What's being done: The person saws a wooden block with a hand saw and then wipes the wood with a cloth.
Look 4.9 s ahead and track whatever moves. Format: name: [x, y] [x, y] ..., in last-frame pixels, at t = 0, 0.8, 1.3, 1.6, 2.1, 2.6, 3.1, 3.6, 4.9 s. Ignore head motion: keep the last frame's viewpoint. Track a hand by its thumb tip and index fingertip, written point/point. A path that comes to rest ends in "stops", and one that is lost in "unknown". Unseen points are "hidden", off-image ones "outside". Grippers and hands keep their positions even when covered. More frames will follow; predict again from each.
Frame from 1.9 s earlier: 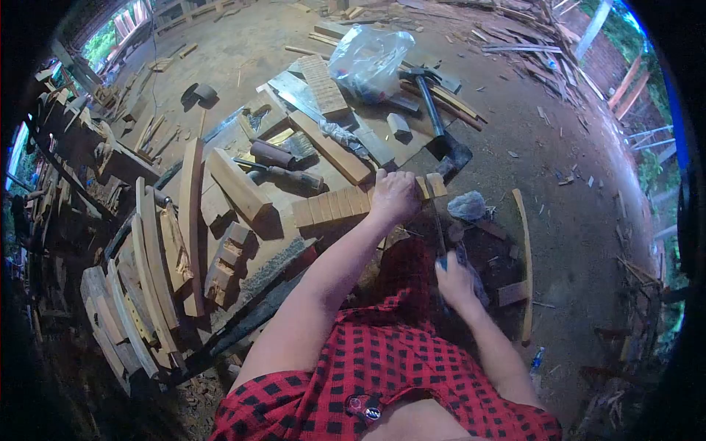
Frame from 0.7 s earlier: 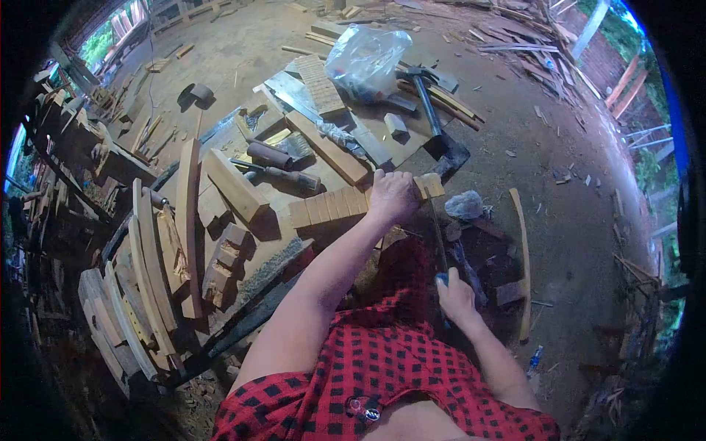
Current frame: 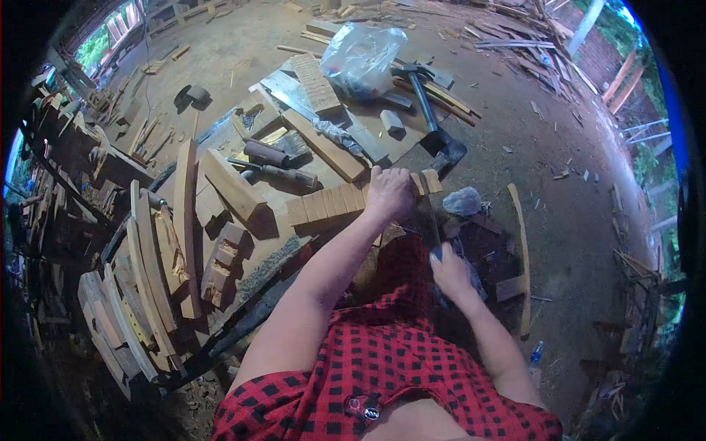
hand saw with blue handle: [435, 226] [430, 204] [429, 198] [440, 234] [442, 245] [439, 241] [437, 228] [430, 205] [442, 245]
right hand: [434, 257]/[443, 253] [428, 232]/[439, 230] [428, 223]/[438, 221] [438, 266]/[450, 262] [440, 276]/[450, 274] [436, 272]/[447, 267] [436, 259]/[445, 255] [428, 235]/[439, 233] [440, 276]/[450, 273]

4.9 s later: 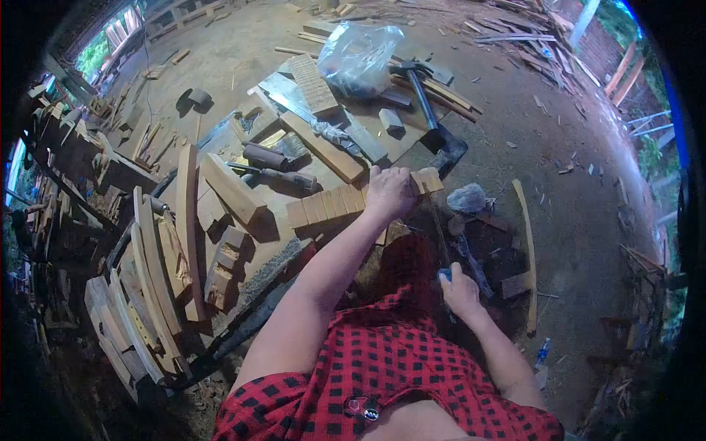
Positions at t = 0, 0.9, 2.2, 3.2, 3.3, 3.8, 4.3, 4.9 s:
hand saw with blue handle: [443, 245] [428, 191] [438, 227] [473, 218] [459, 212] [444, 211] [453, 236] [450, 232]
right hand: [442, 276]/[453, 272] [426, 216]/[437, 215] [437, 261]/[446, 258] [469, 250]/[478, 249] [458, 242]/[468, 241] [443, 239]/[453, 239] [452, 265]/[461, 262] [450, 263]/[460, 259]

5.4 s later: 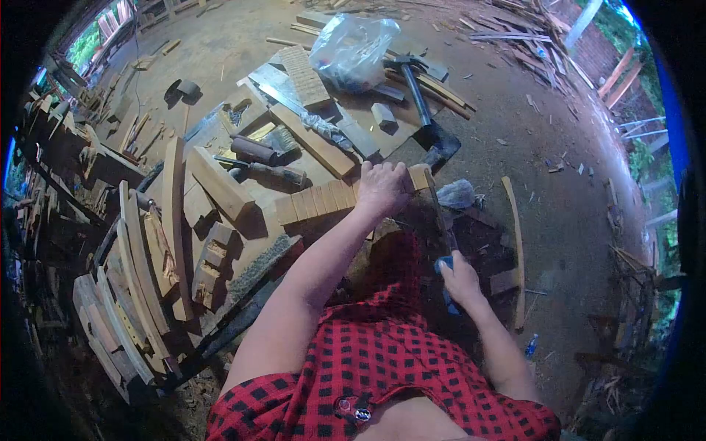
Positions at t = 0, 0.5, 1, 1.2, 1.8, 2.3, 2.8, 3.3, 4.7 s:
hand saw with blue handle: [443, 233] [440, 222] [434, 200] [440, 224] [438, 213] [442, 221] [445, 228] [444, 230] [430, 182]
right hand: [443, 257]/[452, 254] [439, 252]/[449, 249] [433, 228]/[443, 227] [439, 254]/[449, 250] [437, 245]/[448, 240] [441, 255]/[452, 251] [444, 258]/[454, 255] [442, 263]/[452, 256] [429, 209]/[439, 205]

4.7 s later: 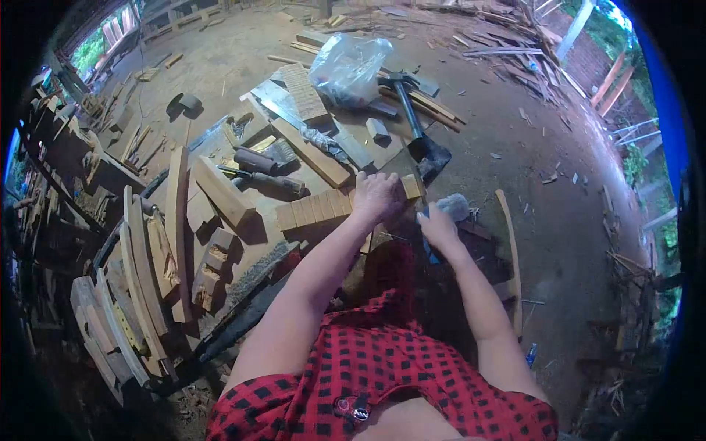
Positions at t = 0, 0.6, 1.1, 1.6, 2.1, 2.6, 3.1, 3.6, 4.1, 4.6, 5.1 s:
hand saw with blue handle: [421, 191] [423, 194] [421, 189] [423, 193] [424, 201] [421, 185] [436, 233] [434, 235] [432, 222] [429, 210] [424, 196]
left hand: [399, 199]/[392, 183] [399, 198]/[393, 183] [399, 200]/[393, 182] [400, 198]/[393, 183] [399, 199]/[393, 184] [391, 212]/[379, 185] [390, 209]/[380, 185] [394, 204]/[384, 182] stops
right hand: [421, 216]/[431, 213] [421, 218]/[430, 217] [419, 211]/[429, 211] [421, 219]/[430, 216] [423, 227]/[434, 222] [420, 209]/[430, 206] [434, 264]/[444, 261] [432, 264]/[443, 260] [429, 251]/[440, 247] [426, 234]/[437, 231] [422, 220]/[431, 217]

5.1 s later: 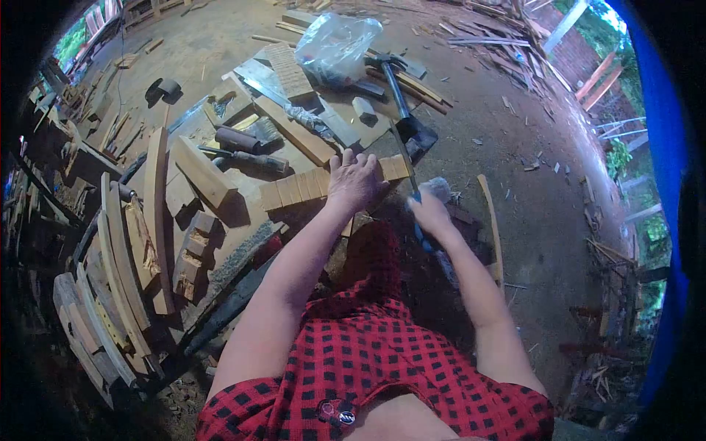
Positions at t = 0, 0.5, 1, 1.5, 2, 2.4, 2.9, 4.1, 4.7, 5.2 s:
hand saw with blue handle: [411, 175] [407, 164] [408, 166] [412, 179] [442, 218] [405, 186] [414, 213] [418, 224] stops
right hand: [410, 199]/[419, 197] [405, 190]/[415, 188] [405, 191]/[414, 189] [409, 203]/[419, 201] [437, 249]/[447, 247] [406, 215]/[417, 213] [415, 243]/[425, 239] [418, 251]/[429, 248] stops

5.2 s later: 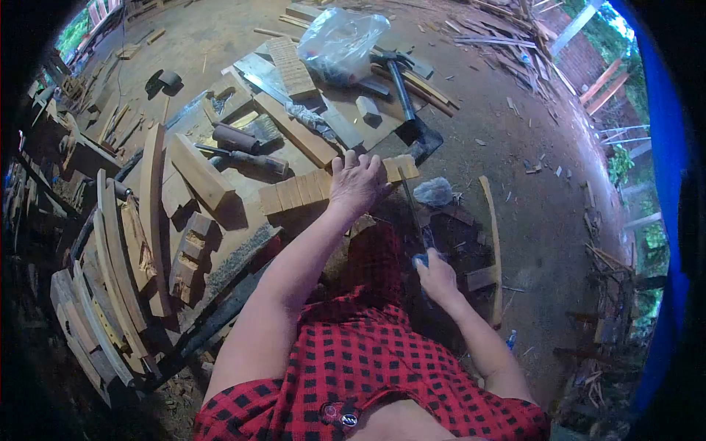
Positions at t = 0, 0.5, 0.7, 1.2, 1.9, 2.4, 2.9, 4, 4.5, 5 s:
hand saw with blue handle: [419, 230] [414, 217] [413, 213] [420, 224] [405, 186] [411, 200] [414, 211] [412, 204] [416, 213] [419, 222]
right hand: [418, 258]/[427, 255] [414, 247]/[425, 243] [411, 242]/[423, 239] [417, 254]/[428, 251] [404, 211]/[414, 210] [410, 228]/[420, 225] [414, 239]/[424, 238] [411, 233]/[421, 230] [414, 243]/[425, 240] [417, 254]/[428, 250]

